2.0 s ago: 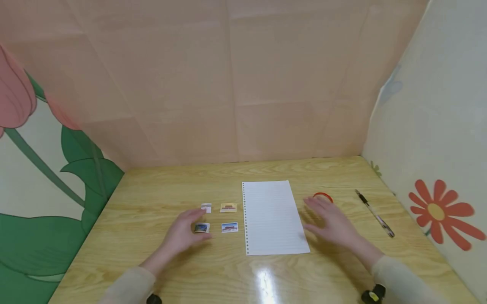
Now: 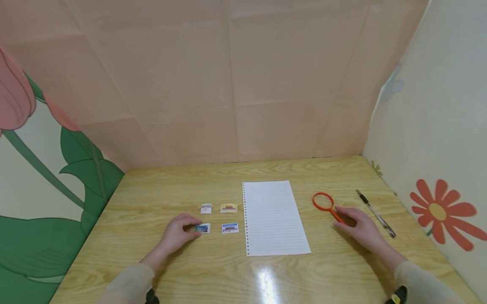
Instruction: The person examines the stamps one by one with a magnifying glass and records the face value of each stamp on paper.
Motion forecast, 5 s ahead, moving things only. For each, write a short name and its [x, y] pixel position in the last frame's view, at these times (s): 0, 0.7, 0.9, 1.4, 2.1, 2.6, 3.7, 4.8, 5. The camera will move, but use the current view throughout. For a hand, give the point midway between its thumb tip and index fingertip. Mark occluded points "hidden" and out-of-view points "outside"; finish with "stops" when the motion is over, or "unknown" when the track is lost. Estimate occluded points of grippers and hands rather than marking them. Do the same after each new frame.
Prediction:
red magnifying glass: [330, 209] [330, 209] [329, 209] [328, 212] [298, 213] [252, 217] [213, 227] stops
right hand: [344, 216] [344, 217] [344, 216] [346, 217] [317, 216] [271, 219] [232, 227] stops

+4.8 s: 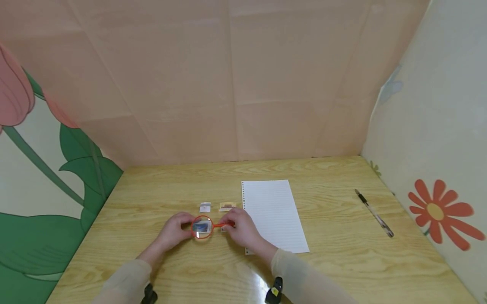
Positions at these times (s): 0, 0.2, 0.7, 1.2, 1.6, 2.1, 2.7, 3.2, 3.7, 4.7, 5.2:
red magnifying glass: [212, 226] [212, 226] [213, 227] [226, 224] [263, 216] [307, 206] [329, 205] [333, 206] stops
right hand: [231, 226] [231, 226] [232, 226] [246, 224] [282, 218] [325, 211] [347, 211] [351, 211] [351, 211] [372, 200] [373, 198]

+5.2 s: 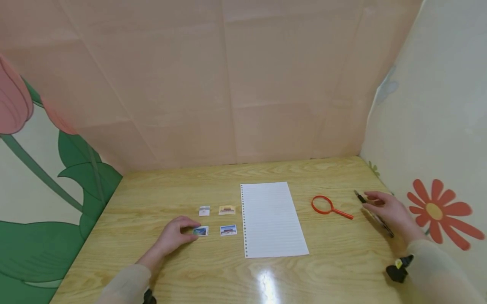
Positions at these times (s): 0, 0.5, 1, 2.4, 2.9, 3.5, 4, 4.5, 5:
black pen: [374, 215] [374, 214] [374, 214] [371, 212] [352, 213] [316, 217] [298, 205] [285, 191] [276, 192]
left hand: [209, 231] [208, 231] [208, 231] [208, 230] [219, 226] [263, 240] [268, 244] stops
right hand: [373, 199] [372, 200] [372, 200] [368, 200] [349, 198] [315, 201] [294, 194] [279, 190] [269, 196]

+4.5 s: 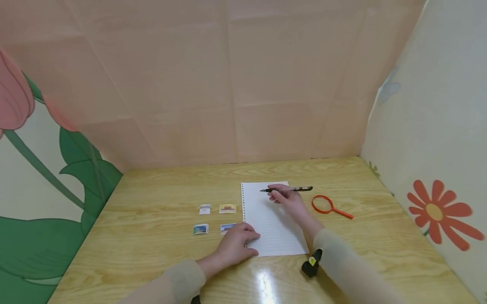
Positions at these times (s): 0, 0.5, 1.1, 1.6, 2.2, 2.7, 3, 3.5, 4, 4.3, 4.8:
black pen: [286, 190] [277, 191] [274, 193] stops
right hand: [279, 189] [270, 195] [268, 199] [266, 200] [266, 202] [266, 205] [267, 203] [269, 203] [269, 204] [270, 201] [269, 199]

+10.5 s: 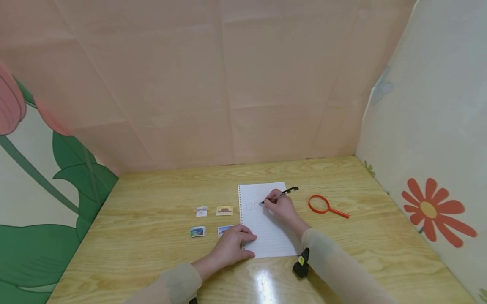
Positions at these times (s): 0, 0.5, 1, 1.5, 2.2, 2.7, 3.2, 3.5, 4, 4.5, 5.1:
black pen: [279, 196] [283, 195] [280, 196] [282, 196] [285, 199] [290, 197] [299, 200] [307, 204] [320, 209] [329, 207] [353, 205]
right hand: [277, 201] [280, 202] [277, 203] [279, 202] [281, 206] [284, 201] [291, 200] [300, 199] [318, 196] [326, 194] [353, 192]

